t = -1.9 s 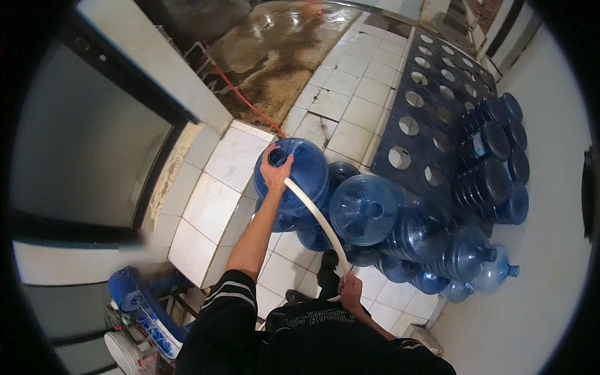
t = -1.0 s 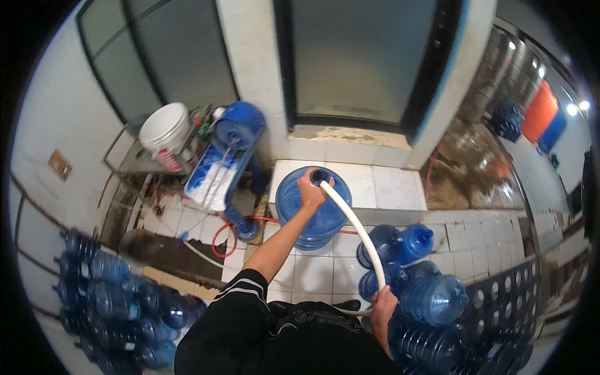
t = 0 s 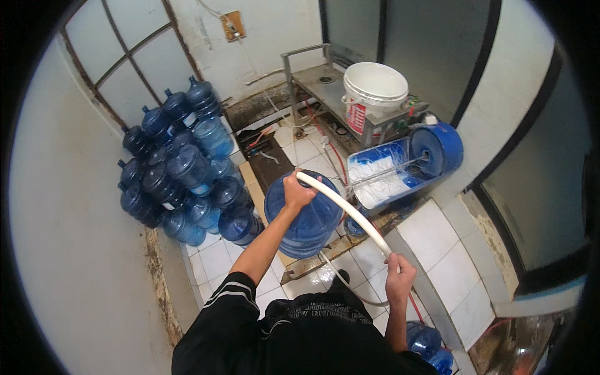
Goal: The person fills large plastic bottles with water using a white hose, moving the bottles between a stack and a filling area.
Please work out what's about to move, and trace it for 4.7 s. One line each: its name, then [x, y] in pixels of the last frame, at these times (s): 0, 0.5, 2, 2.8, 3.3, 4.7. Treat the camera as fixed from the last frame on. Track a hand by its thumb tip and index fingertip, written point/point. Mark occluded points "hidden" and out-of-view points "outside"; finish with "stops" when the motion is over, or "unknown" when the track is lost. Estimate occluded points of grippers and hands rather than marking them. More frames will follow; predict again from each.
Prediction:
white hose: [354, 212] [336, 190] [378, 170] [338, 207] [321, 209] [344, 201]
blue plastic bottle with label: [303, 214] [307, 207] [274, 177] [281, 210] [281, 222] [211, 266]
left hand: [320, 180]/[309, 176] [271, 168]/[266, 171] [192, 178]/[194, 178] [286, 172]/[277, 170] [276, 193]/[266, 191] [194, 254]/[187, 267]
right hand: [392, 256]/[388, 263] [380, 220]/[378, 231] [405, 212]/[394, 228] [381, 239]/[375, 255] [364, 232]/[364, 247] [374, 217]/[377, 233]

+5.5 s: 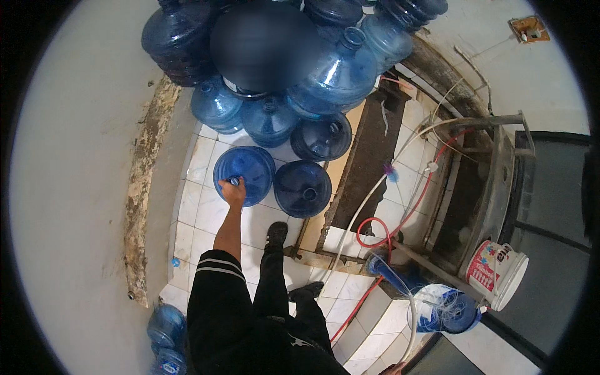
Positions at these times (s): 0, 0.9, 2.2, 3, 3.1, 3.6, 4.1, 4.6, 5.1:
white hose: [413, 314] [362, 343] outside outside outside outside outside outside outside
left hand: [241, 178]/[224, 179] [260, 210]/[255, 209] [316, 355]/[317, 352] outside outside outside outside outside outside
right hand: [392, 365]/[401, 363] [339, 374]/outside outside outside outside outside outside outside outside

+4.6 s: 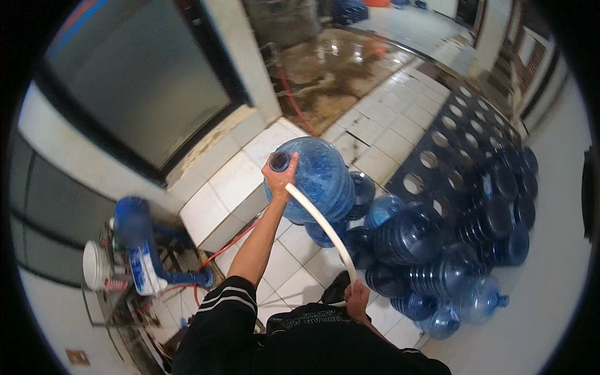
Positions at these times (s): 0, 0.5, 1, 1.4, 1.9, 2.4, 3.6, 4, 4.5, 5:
white hose: [329, 230] [226, 280] [158, 317] [143, 332] [137, 316] [120, 310] [140, 314] [139, 326] [149, 341] [155, 341]
light blue plastic bottle: [311, 180] [193, 274] [169, 336] [169, 352] [153, 346] [139, 355] [148, 359] [161, 359] [165, 359] [169, 357]
left hand: [295, 157]/[289, 158] [184, 255]/[178, 256] [154, 319]/[148, 321] [142, 340]/[142, 344] [139, 372]/[142, 374] outside outside [145, 354]/[146, 359] [154, 357]/[158, 364] [163, 353]/[170, 362]
right hand: [359, 280]/[348, 293] [274, 306]/[284, 314] [183, 318]/[185, 312] [153, 319]/[154, 315] [144, 296]/[149, 296] [130, 294]/[139, 297] [147, 294]/[155, 299] [142, 303]/[149, 305] [149, 318]/[156, 317] [154, 318]/[161, 317]

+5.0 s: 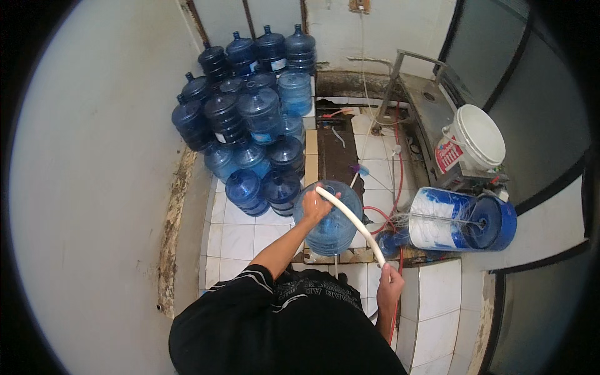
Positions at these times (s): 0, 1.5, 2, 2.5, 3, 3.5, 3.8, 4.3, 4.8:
white hose: [359, 224] [398, 249] [421, 244] [409, 259] [363, 271] [299, 316] outside outside outside
light blue plastic bottle: [328, 218] [199, 199] [204, 183] [208, 180] [213, 180] stops
left hand: [339, 195]/[323, 192] [199, 202]/[189, 207] [207, 187]/[199, 191] [211, 187]/[202, 187] [220, 200]/[212, 197] [265, 213]/[266, 212] [292, 240]/[294, 239] [305, 336]/[309, 335] [325, 373]/[326, 371]
right hand: [387, 266]/[381, 269] [404, 286]/[406, 298] [404, 311]/[414, 320] [379, 319]/[385, 332] [343, 312]/[338, 321] [267, 329]/[256, 325] [237, 365]/[233, 353] outside outside

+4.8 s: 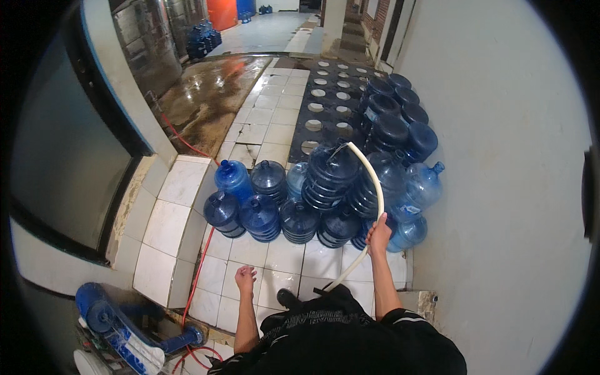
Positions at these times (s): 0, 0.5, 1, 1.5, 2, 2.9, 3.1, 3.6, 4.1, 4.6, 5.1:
white hose: [375, 178] [382, 180] [366, 191] [352, 190] [319, 190] [189, 349] outside outside outside outside outside
dark blue plastic bottle with label: [329, 175] [329, 175] [324, 177] [323, 171] [286, 156] [199, 369] outside outside outside outside outside
left hand: [250, 267]/[249, 266] [307, 186]/[300, 182] [345, 154]/[329, 146] [337, 142]/[324, 139] [280, 124]/[274, 125] [171, 361]/[164, 369] outside outside unknown
right hand: [387, 214]/[376, 229] [390, 217]/[379, 229] [381, 225]/[373, 238] [374, 223]/[369, 236] [360, 220]/[356, 237] [232, 327]/[252, 325] [207, 351]/[225, 345] [172, 368]/[184, 361] [147, 358]/[161, 353] [137, 352]/[151, 350] [135, 362]/[149, 360]

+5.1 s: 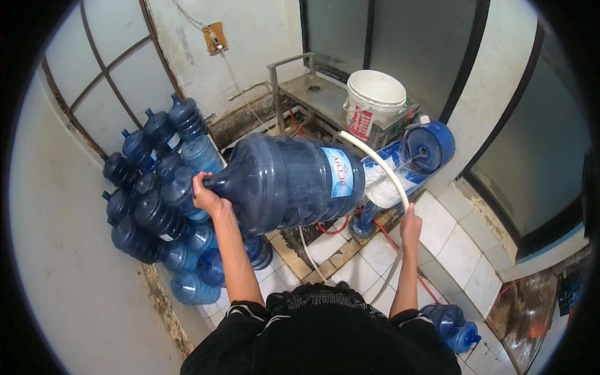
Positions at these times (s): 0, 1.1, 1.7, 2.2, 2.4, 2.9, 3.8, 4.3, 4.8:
white hose: [385, 166] [334, 225] [368, 208] [353, 206] [346, 206] [347, 214] [352, 254] outside outside
dark blue plastic bottle with label: [291, 184] [296, 230] [220, 216] [185, 213] [186, 217] [192, 221] [200, 225] hidden hidden
left hand: [200, 174]/[202, 174] [269, 197]/[257, 200] [181, 192]/[172, 202] [164, 190]/[157, 198] [170, 196]/[163, 202] [178, 202]/[172, 209] [238, 235]/[238, 233] [301, 258]/[297, 256] [362, 340]/[346, 333]
right hand: [412, 205]/[406, 224] [379, 247]/[384, 264] [398, 229]/[400, 246] [379, 232]/[381, 252] [371, 234]/[372, 255] [367, 244]/[366, 263] [354, 288]/[346, 304] outside outside

